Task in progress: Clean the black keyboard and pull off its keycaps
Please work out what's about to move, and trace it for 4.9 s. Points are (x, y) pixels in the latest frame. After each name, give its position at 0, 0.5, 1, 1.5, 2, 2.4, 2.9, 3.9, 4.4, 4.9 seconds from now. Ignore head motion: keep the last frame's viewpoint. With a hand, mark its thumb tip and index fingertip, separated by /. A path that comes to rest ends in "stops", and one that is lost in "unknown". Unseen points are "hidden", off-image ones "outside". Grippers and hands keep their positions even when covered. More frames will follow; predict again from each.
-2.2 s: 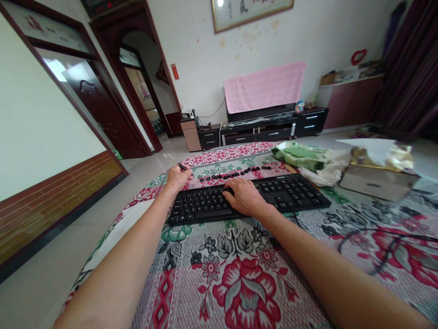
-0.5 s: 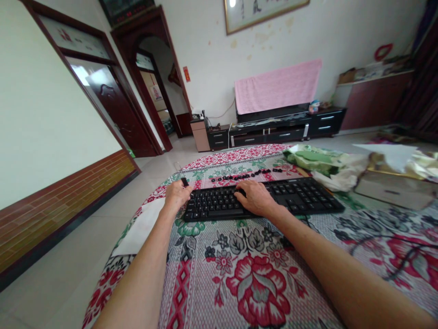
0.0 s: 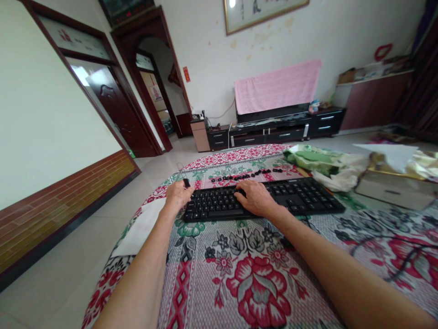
small black keycap puller: (186, 183) (186, 184) (183, 183) (183, 184) (186, 184) (186, 183) (181, 184) (173, 185) (195, 175) (198, 176)
left hand: (192, 188)/(191, 189) (191, 189)/(191, 190) (191, 187)/(190, 190) (190, 185)/(190, 191) (191, 187)/(191, 194) (193, 187)/(192, 195) (189, 189)/(189, 191) (186, 186)/(185, 188) (202, 176)/(203, 181) (205, 181)/(204, 181)

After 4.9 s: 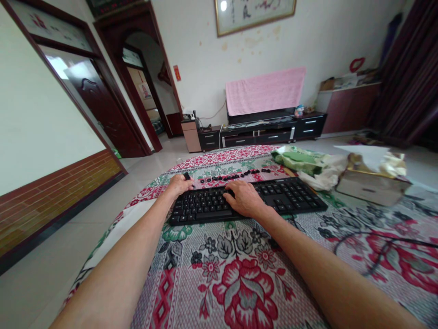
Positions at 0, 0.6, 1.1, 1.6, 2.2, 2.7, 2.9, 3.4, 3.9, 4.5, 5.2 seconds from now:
right hand: (225, 194)/(226, 191) (225, 194)/(226, 191) (225, 194)/(226, 191) (226, 194)/(226, 191) (225, 194)/(226, 191) (225, 194)/(226, 191) (225, 194)/(226, 191) (225, 194)/(226, 191) (226, 191)/(226, 192) (200, 184)/(197, 183) (196, 189)/(196, 189)

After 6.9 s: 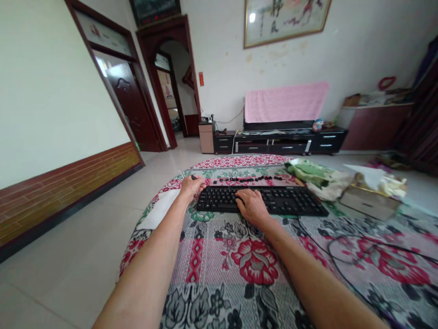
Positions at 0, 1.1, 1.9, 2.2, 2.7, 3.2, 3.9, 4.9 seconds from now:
small black keycap puller: (194, 177) (200, 179) (198, 177) (199, 178) (202, 176) (206, 177) (199, 183) (214, 179)
left hand: (205, 180)/(204, 179) (212, 184)/(208, 184) (206, 180)/(204, 182) (207, 183)/(205, 183) (209, 183)/(207, 183) (213, 184)/(209, 184) (204, 184)/(204, 181) (211, 187)/(213, 185)

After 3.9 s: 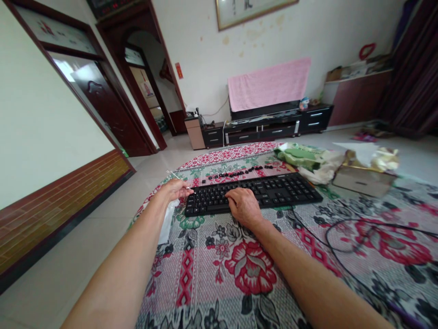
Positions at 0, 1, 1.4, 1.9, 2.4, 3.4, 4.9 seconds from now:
small black keycap puller: (185, 186) (200, 179) (198, 178) (196, 176) (200, 167) (198, 172) (189, 177)
left hand: (190, 186)/(189, 184) (199, 188)/(199, 186) (194, 185)/(194, 184) (199, 185)/(199, 185) (208, 170)/(206, 172) (208, 173)/(208, 174) (195, 175)/(196, 175)
right hand: (230, 199)/(226, 198) (230, 199)/(225, 197) (230, 199)/(226, 198) (230, 199)/(226, 197) (230, 198)/(226, 197) (226, 182)/(221, 176) (212, 180)/(211, 178)

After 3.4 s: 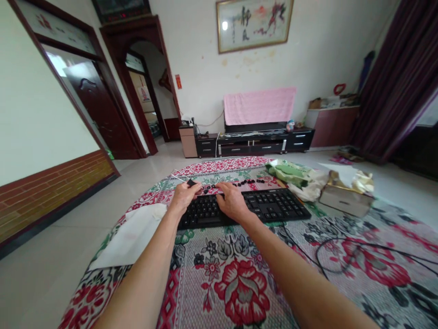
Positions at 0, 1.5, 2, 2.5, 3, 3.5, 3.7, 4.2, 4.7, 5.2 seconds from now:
small black keycap puller: (191, 183) (181, 187) (180, 188) (184, 188) (183, 186) (194, 188) (201, 184) (202, 181) (196, 187) (197, 191)
left hand: (202, 185)/(201, 185) (188, 186)/(188, 185) (188, 187)/(188, 186) (190, 188)/(190, 187) (190, 187)/(191, 188) (197, 190)/(198, 190) (200, 191)/(202, 192) (185, 194)/(190, 193) (183, 200)/(189, 198) (185, 200)/(190, 199)
right hand: (219, 195)/(214, 188) (205, 191)/(203, 189) (203, 191)/(202, 191) (203, 190)/(203, 193) (203, 182)/(200, 182) (195, 183)/(194, 185) (201, 179)/(198, 183) (201, 183)/(201, 181) (195, 191)/(193, 190) (195, 197)/(193, 195)

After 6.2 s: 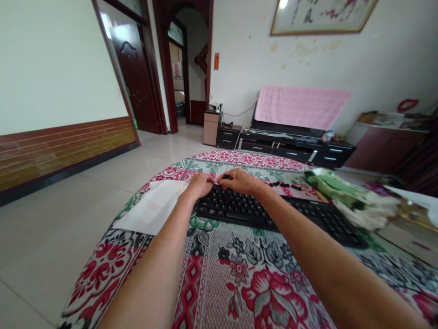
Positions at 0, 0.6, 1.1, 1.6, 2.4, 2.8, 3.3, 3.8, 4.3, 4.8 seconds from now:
small black keycap puller: (227, 176) (226, 175) (225, 173) (242, 170) (260, 172) (262, 174) (261, 174) (256, 174) (249, 174) (236, 178)
black keycap: hidden hidden (211, 181) (226, 180) (225, 179) (231, 176) (234, 179) (229, 180) (229, 180) hidden
left hand: (211, 185)/(216, 185) (211, 185)/(216, 184) (212, 187)/(216, 185) (219, 184)/(225, 180) (227, 182)/(231, 177) (235, 181)/(235, 178) (234, 182)/(235, 179) (222, 172)/(223, 173) (215, 180)/(217, 182) (214, 183)/(217, 183)
right hand: (221, 183)/(218, 187) (218, 179)/(219, 187) (218, 178)/(218, 185) (234, 169)/(231, 174) (252, 169)/(250, 173) (255, 172)/(252, 176) (253, 172)/(251, 177) (250, 173)/(247, 176) (242, 177)/(241, 176) (232, 183)/(227, 183)

